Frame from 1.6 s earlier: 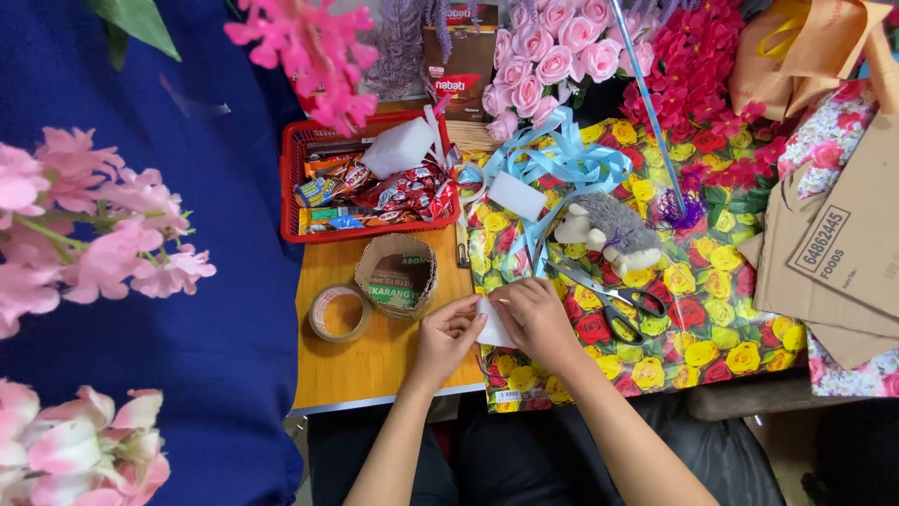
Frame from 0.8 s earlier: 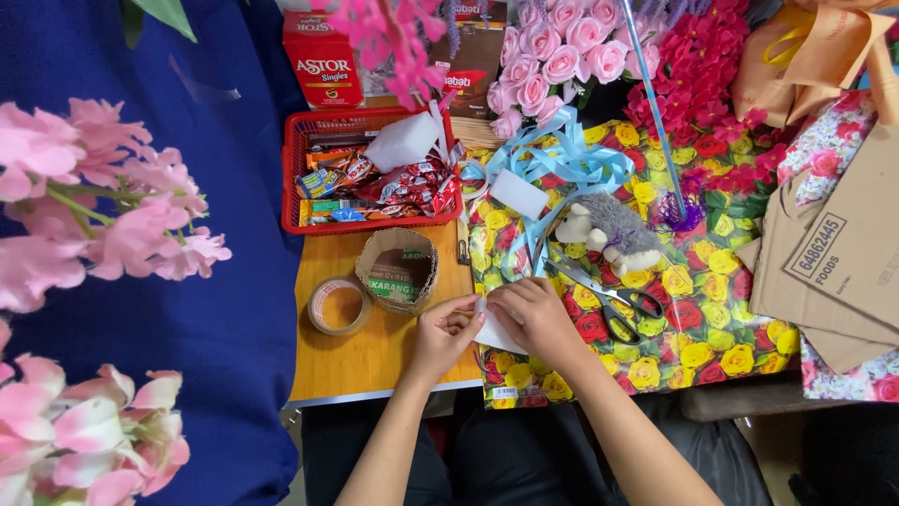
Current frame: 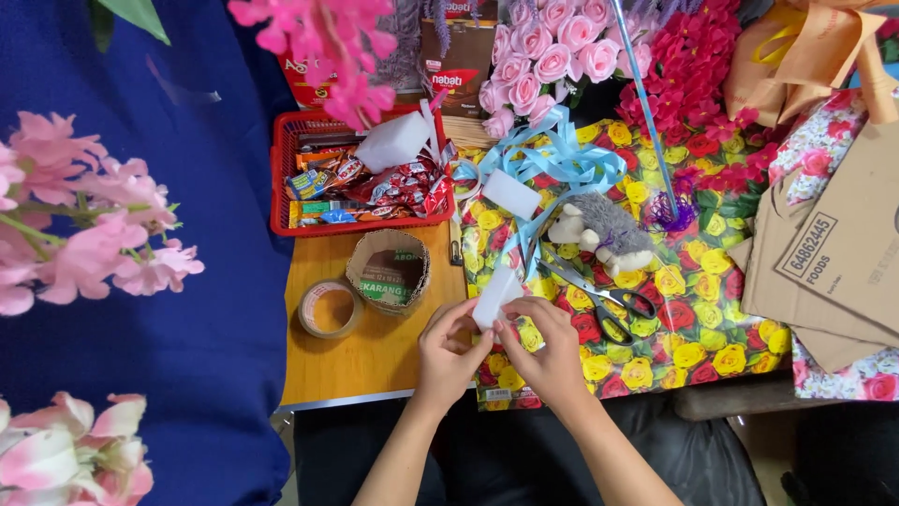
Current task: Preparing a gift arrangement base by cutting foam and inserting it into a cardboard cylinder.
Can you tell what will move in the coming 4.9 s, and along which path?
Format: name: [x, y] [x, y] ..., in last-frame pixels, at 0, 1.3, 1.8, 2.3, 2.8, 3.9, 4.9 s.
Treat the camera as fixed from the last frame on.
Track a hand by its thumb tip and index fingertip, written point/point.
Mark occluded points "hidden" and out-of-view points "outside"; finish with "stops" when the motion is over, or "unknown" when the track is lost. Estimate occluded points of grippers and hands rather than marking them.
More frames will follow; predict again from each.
white foam block: [497, 298] [496, 306] [498, 323] [500, 320] [498, 318] [504, 355] [503, 346]
left hand: [492, 332]/[480, 298] [502, 348]/[488, 324] [501, 362]/[486, 329] [500, 360]/[485, 327] [479, 346]/[468, 338] [513, 370]/[502, 331] [506, 372]/[490, 335]
right hand: [495, 323]/[498, 315] [503, 342]/[499, 331] [506, 342]/[502, 344] [500, 347]/[501, 338] [496, 371]/[480, 353] [519, 352]/[515, 337] [512, 352]/[526, 346]

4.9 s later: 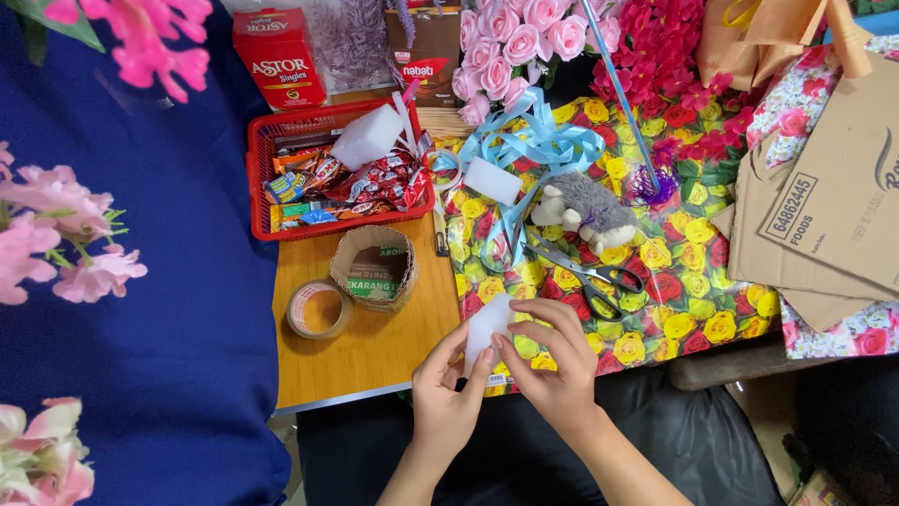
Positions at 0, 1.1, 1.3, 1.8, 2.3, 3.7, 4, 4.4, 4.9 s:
white foam block: [487, 333] [474, 317] [477, 325] [475, 357] [482, 366] [478, 359] [475, 359] [472, 357] [470, 341]
black-handled scissors: [582, 273] [582, 273] [582, 273] [582, 273] [590, 275] [533, 357] [526, 350] [525, 352] [539, 329]
left hand: [493, 358]/[476, 324] [489, 351]/[480, 325] [482, 349]/[471, 318] [488, 355]/[477, 318] [482, 351]/[472, 320] [476, 356]/[474, 336] [478, 354]/[469, 339] [476, 346]/[470, 331] [469, 331]/[465, 315]
right hand: [495, 338]/[508, 330] [502, 340]/[497, 332] [509, 335]/[497, 321] [495, 341]/[495, 335] [594, 300]/[598, 266] [542, 390]/[550, 342] [539, 381]/[538, 341] [534, 380]/[531, 345] [551, 362]/[552, 320]

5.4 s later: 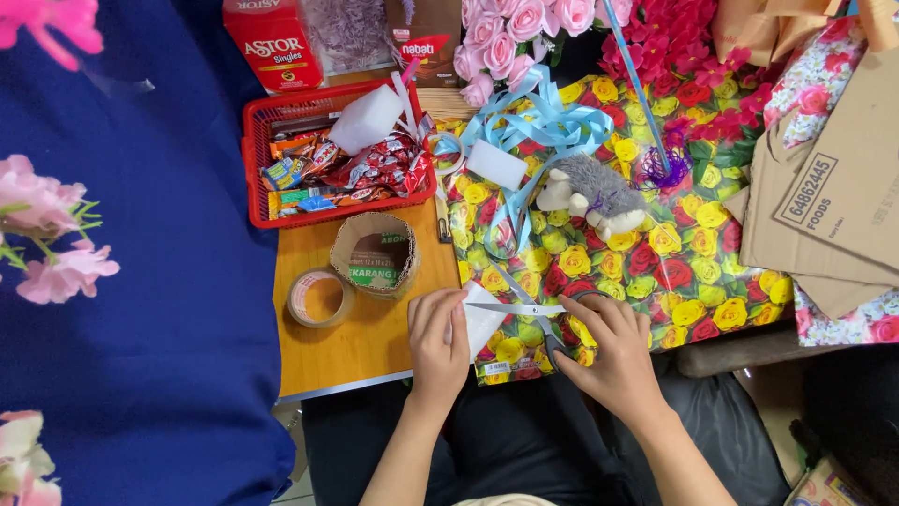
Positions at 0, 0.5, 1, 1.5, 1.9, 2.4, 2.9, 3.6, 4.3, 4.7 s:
white foam block: [476, 319] [472, 321] [472, 328] [472, 331] [472, 331] [476, 328] [494, 350] [483, 356] [477, 370] [471, 372]
black-handled scissors: [544, 315] [524, 322] [514, 329] [536, 319] [562, 295] [574, 274] [562, 267] [552, 264] stops
left hand: [462, 308]/[467, 292] [499, 310]/[486, 302] [485, 310]/[475, 319] [459, 300]/[463, 297] [439, 297]/[432, 307] [482, 355]/[467, 305] [509, 388]/[475, 321] [481, 373]/[470, 301] [457, 357]/[496, 311] [449, 361]/[493, 311]
right hand: [556, 351]/[561, 301] [538, 354]/[539, 306] [533, 359]/[529, 315] [550, 349]/[552, 303] [580, 332]/[584, 282] [595, 301]/[594, 272] [579, 288]/[576, 278] [514, 356]/[509, 341] [506, 347]/[501, 337] [503, 349]/[499, 341]

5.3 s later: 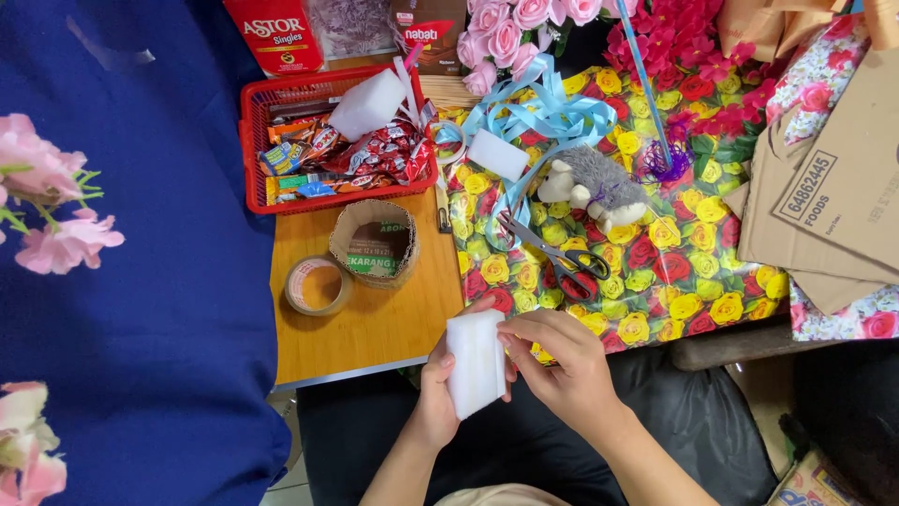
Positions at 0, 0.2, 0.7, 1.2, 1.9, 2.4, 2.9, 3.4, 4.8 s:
white foam block: [476, 363] [476, 362] [474, 365] [464, 362] [471, 366] [495, 363] [493, 358] [501, 361] [501, 357]
left hand: [454, 350]/[495, 303] [454, 351]/[494, 302] [454, 352]/[496, 304] [442, 352]/[481, 302] [451, 357]/[490, 305] [498, 389]/[482, 319] [495, 382]/[493, 321] [501, 395]/[497, 332] [514, 386]/[496, 332]
right hand: [506, 339]/[502, 330] [506, 339]/[502, 330] [503, 341]/[501, 332] [493, 344]/[489, 330] [498, 341]/[499, 336] [505, 343]/[499, 337] [503, 350]/[498, 339] [509, 343]/[504, 350] [510, 346]/[498, 341]

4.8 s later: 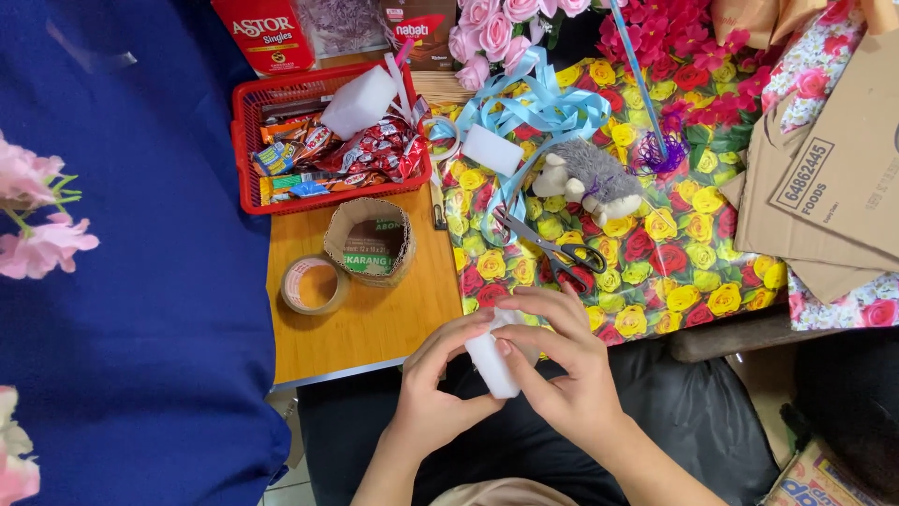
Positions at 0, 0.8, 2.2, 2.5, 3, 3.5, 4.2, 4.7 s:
white foam block: [494, 354] [503, 331] [499, 377] [498, 378] [499, 377] [507, 378] stops
left hand: [509, 383]/[489, 329] [507, 370]/[483, 314] [495, 362]/[498, 344] [495, 365]/[498, 345] [495, 366]/[498, 346] [503, 370]/[504, 350] [502, 373]/[503, 349] [506, 378]/[506, 355]
right hand: [503, 343]/[491, 339] [541, 311]/[539, 270] [526, 356]/[525, 346] [525, 357]/[522, 341] [526, 358]/[524, 346] [537, 355]/[534, 348] [536, 356]/[534, 347] [535, 352]/[536, 325]

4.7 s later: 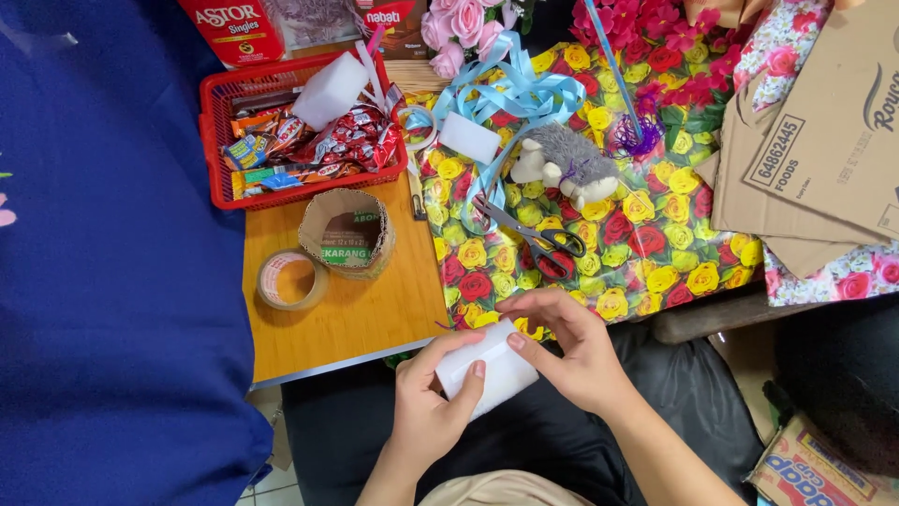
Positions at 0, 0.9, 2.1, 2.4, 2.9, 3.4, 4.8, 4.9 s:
white foam block: [486, 367] [471, 354] [473, 362] [473, 363] [474, 366] [472, 360] [473, 356] [470, 363]
left hand: [482, 365]/[483, 341] [486, 357]/[484, 322] stops
right hand: [511, 337]/[512, 310] [489, 346]/[489, 344] [482, 353]/[477, 347] [485, 352]/[475, 351] [483, 357]/[473, 358] [479, 349]/[469, 348] [475, 355]/[464, 359] [477, 357]/[472, 362]

